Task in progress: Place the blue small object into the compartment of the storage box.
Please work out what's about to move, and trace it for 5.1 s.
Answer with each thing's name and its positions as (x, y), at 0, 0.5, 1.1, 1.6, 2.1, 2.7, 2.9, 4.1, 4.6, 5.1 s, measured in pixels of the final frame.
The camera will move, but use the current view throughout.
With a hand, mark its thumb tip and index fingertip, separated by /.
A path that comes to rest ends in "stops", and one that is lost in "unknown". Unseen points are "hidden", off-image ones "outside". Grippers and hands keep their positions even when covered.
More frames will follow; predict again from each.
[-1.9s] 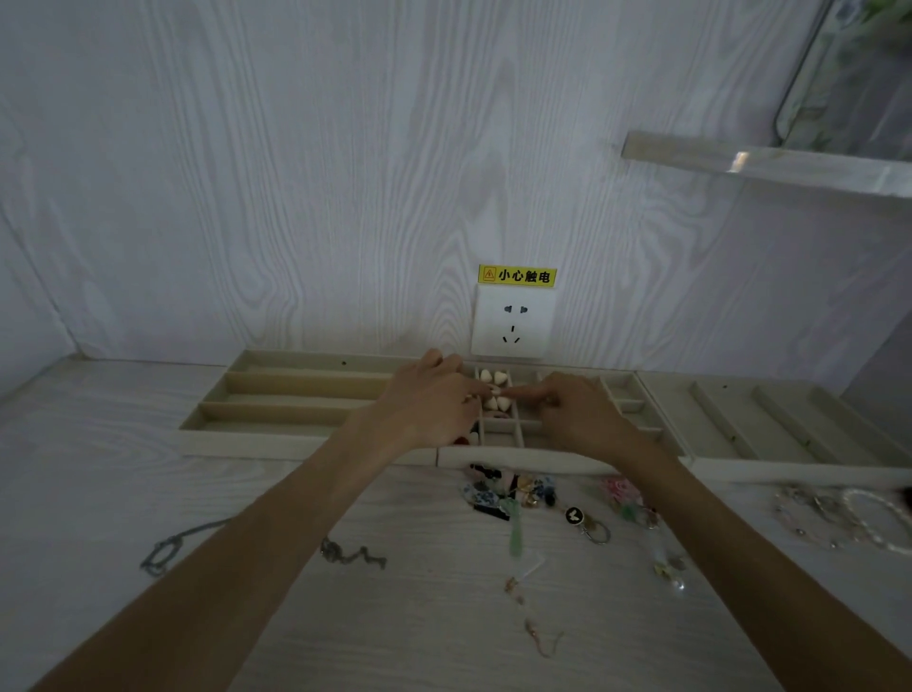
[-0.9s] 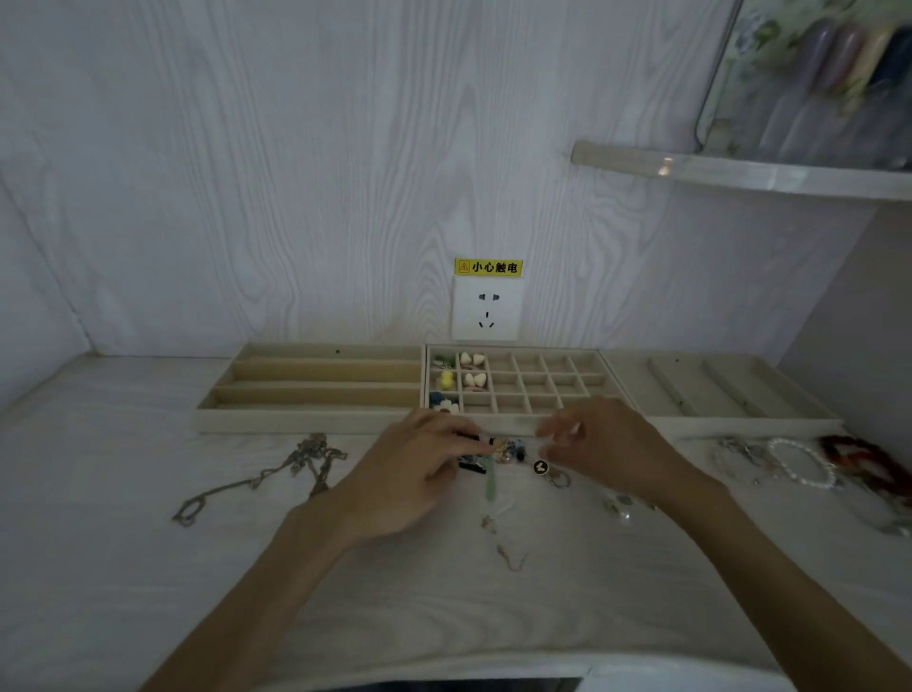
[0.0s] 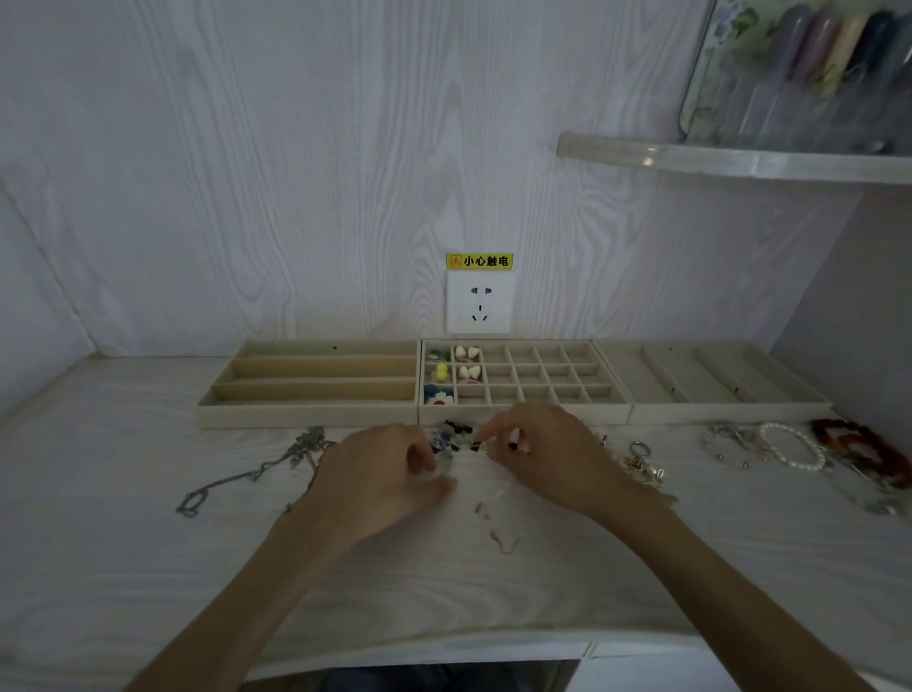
blue earring with dark tassel: (504, 444) (504, 444) (504, 444) (504, 444) (504, 444) (504, 444) (504, 444) (470, 348) (482, 361) (474, 377)
pale green long strip earring: (445, 459) (439, 426) (449, 415) (462, 402) (525, 365) (477, 369) (453, 403) (441, 458) stops
left hand: (460, 471)/(440, 463) (432, 414)/(434, 424) (440, 428)/(434, 430) (456, 414)/(450, 412) (529, 377)/(535, 365) (488, 370)/(489, 361) (467, 388)/(470, 381) (463, 370)/(472, 332) (486, 352)/(484, 346) (475, 375)/(475, 366)
right hand: (488, 437)/(469, 432) (428, 453)/(418, 450) (457, 405)/(457, 424) (479, 389)/(488, 387) (519, 356)/(524, 371) (571, 400)/(564, 399) (543, 413)/(541, 408) (469, 335)/(464, 342) (481, 352)/(477, 356) (474, 371)/(479, 376)

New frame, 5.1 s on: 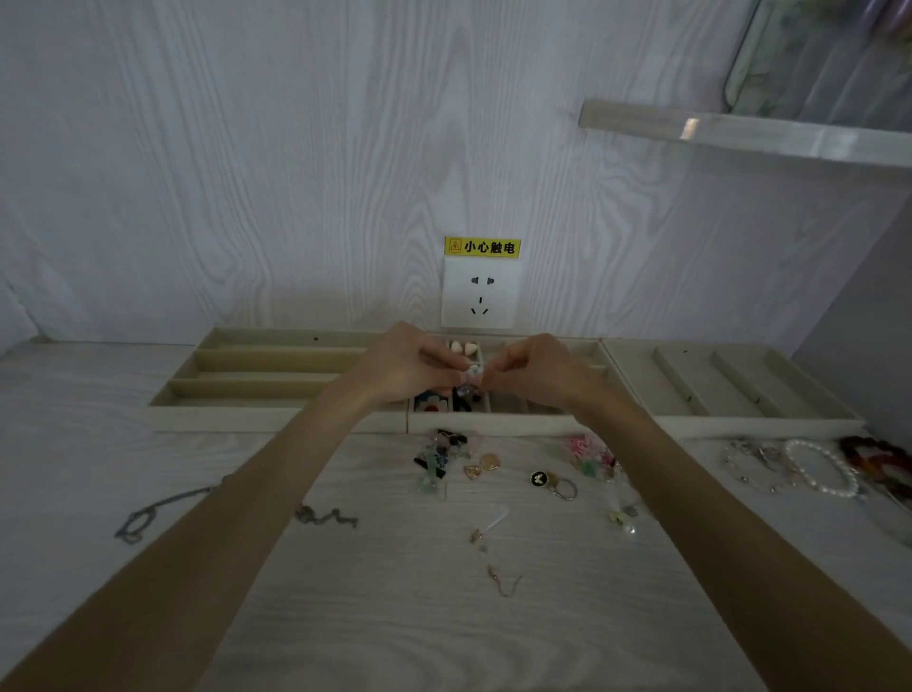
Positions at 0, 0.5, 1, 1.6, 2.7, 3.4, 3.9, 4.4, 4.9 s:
blue earring with dark tassel: (472, 380) (476, 396) (475, 399) (469, 403) stops
blue earring with dark tassel: (442, 449) (442, 449) (442, 449) (442, 449) (436, 466) (466, 464) (491, 437) (483, 393) (485, 348)
left hand: (473, 379)/(474, 368) (457, 365)/(468, 363) (443, 369)/(467, 386) (443, 384)/(472, 386) (392, 462)/(418, 464) (438, 447)/(455, 448) (476, 470)/(479, 431) (462, 384)/(483, 373) (484, 360)/(483, 371)
right hand: (473, 375)/(477, 379) (486, 382)/(487, 383) (488, 383)/(491, 389) (489, 373)/(472, 371) (486, 451)/(429, 441) (470, 445)/(453, 438) (486, 414)/(477, 413) (490, 367)/(477, 353) (496, 322)/(486, 311)

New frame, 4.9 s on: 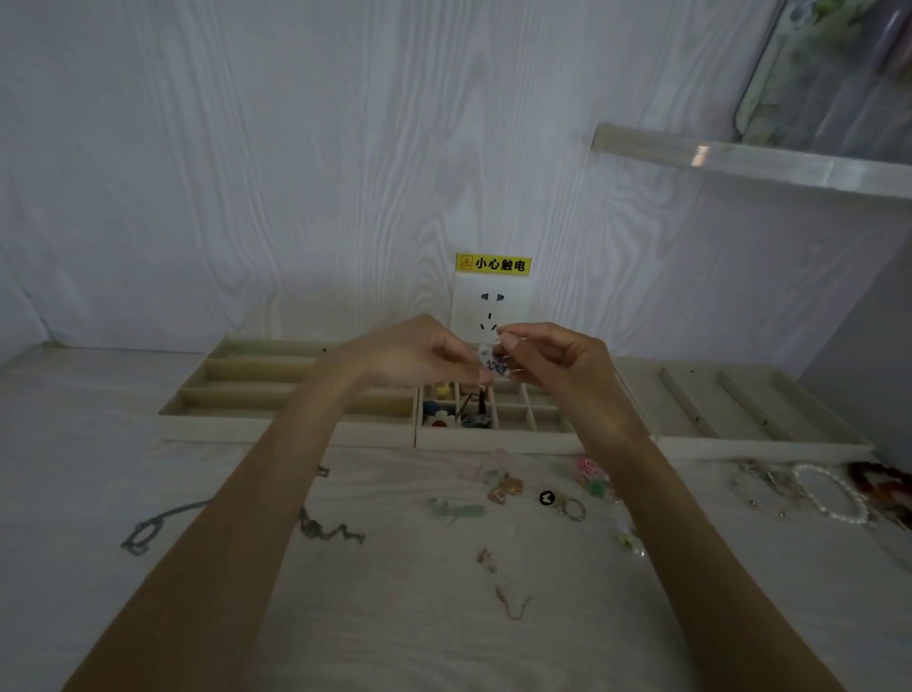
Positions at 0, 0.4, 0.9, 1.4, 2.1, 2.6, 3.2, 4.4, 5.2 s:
blue earring with dark tassel: (496, 365) (494, 379) (495, 398) (478, 416) stops
left hand: (495, 377)/(494, 388) (491, 393)/(490, 393) (452, 369)/(474, 377) (435, 366)/(466, 364) (447, 383)/(473, 388) (457, 393)/(460, 413) (455, 389)/(460, 406) (459, 396)/(453, 410) (456, 393)/(460, 416)
right hand: (508, 339)/(498, 328) (504, 356)/(497, 346) (493, 371)/(488, 363) (475, 387)/(471, 381) (497, 363)/(490, 385) (504, 367)/(481, 380) (473, 390)/(472, 387) (501, 374)/(486, 389) (505, 372)/(491, 383)

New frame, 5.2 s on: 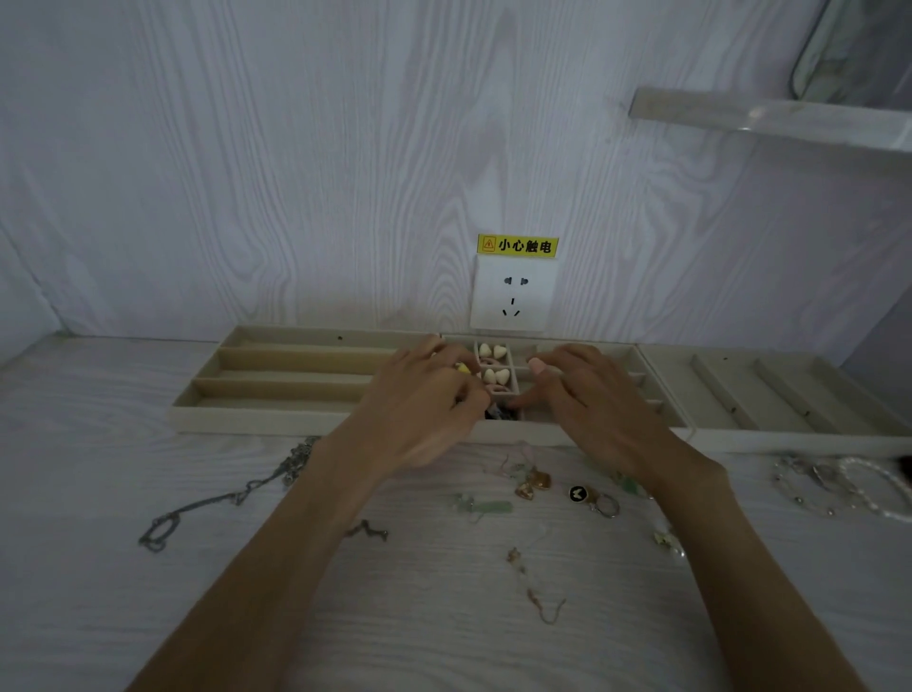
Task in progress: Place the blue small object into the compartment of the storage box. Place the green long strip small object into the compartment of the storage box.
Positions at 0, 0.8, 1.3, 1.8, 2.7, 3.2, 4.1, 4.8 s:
pale green long strip earring: (484, 505) (484, 505) (507, 501) (491, 479) (541, 434) (629, 397) (527, 334) (529, 354)
left hand: (481, 382)/(483, 405) (484, 485)/(487, 460) (502, 504)/(501, 506) (503, 456)/(502, 460) (518, 388)/(543, 415) (620, 414)/(622, 411) (516, 328)/(509, 314) (524, 351)/(520, 348)
right hand: (534, 359)/(516, 371) (673, 469)/(652, 460) (597, 493)/(571, 485) (495, 508)/(495, 460) (554, 416)/(567, 499) (646, 359)/(661, 436) (549, 356)/(548, 351) (551, 350)/(556, 348)

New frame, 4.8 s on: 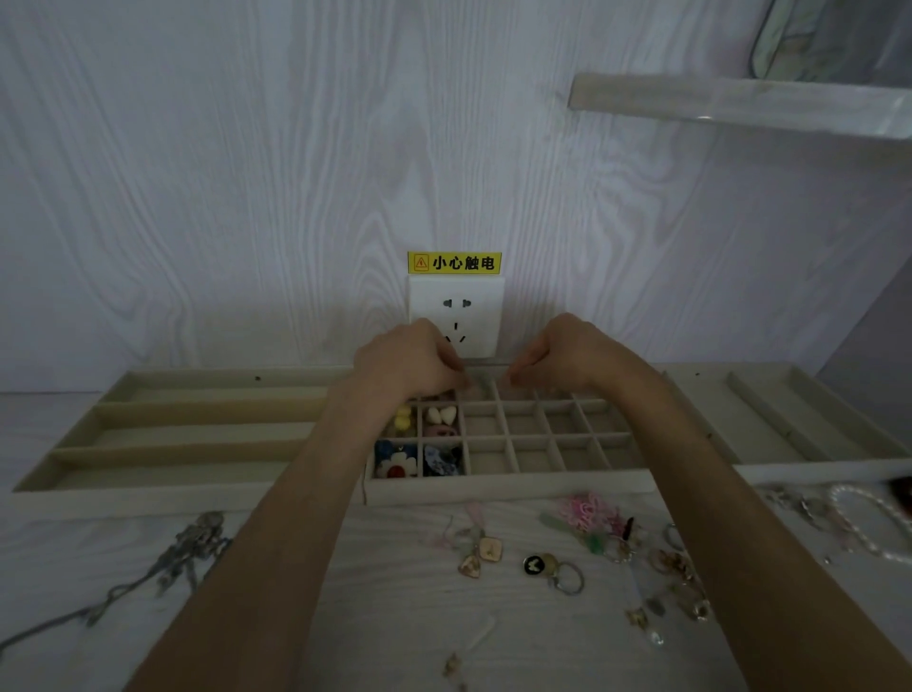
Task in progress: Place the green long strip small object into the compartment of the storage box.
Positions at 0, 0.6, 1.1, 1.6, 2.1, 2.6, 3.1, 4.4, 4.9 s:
pale green long strip earring: (559, 524) (559, 524) (559, 524) (559, 524) (559, 524) (554, 479) (546, 403) (483, 372) (479, 381)
left hand: (473, 383)/(469, 378) (441, 371)/(467, 372) (447, 379)/(474, 366) (441, 390)/(473, 377) (474, 376)/(492, 356) (557, 482)/(574, 463) (535, 474)/(540, 387) (468, 368)/(481, 355) (453, 369)/(475, 372)
right hand: (504, 379)/(510, 376) (500, 377)/(479, 372) (525, 376)/(471, 381) (519, 370)/(474, 376) (537, 364)/(497, 366) (571, 527)/(553, 518) (551, 415)/(546, 429) (498, 380)/(484, 376) (522, 370)/(478, 377)

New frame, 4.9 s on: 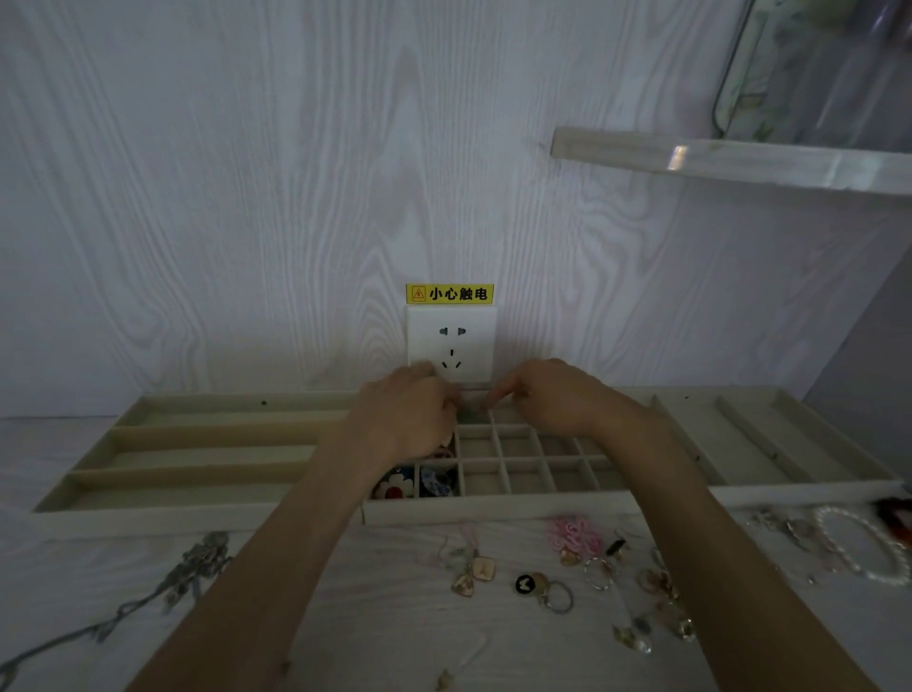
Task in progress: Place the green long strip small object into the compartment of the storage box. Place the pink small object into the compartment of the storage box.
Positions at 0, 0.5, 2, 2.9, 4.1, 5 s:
small pale pink earring: (469, 535) (469, 535) hidden (466, 472) (484, 412) (484, 441)
left hand: (449, 394)/(470, 396) (450, 395)/(467, 391) (474, 585)/(503, 580) (463, 481)/(468, 471) (485, 425)/(486, 407) (449, 433)/(478, 427)
right hand: (515, 394)/(473, 401) (505, 399)/(470, 397) (519, 595)/(514, 590) (495, 468)/(472, 449) (478, 413)/(481, 409) (493, 438)/(482, 432)

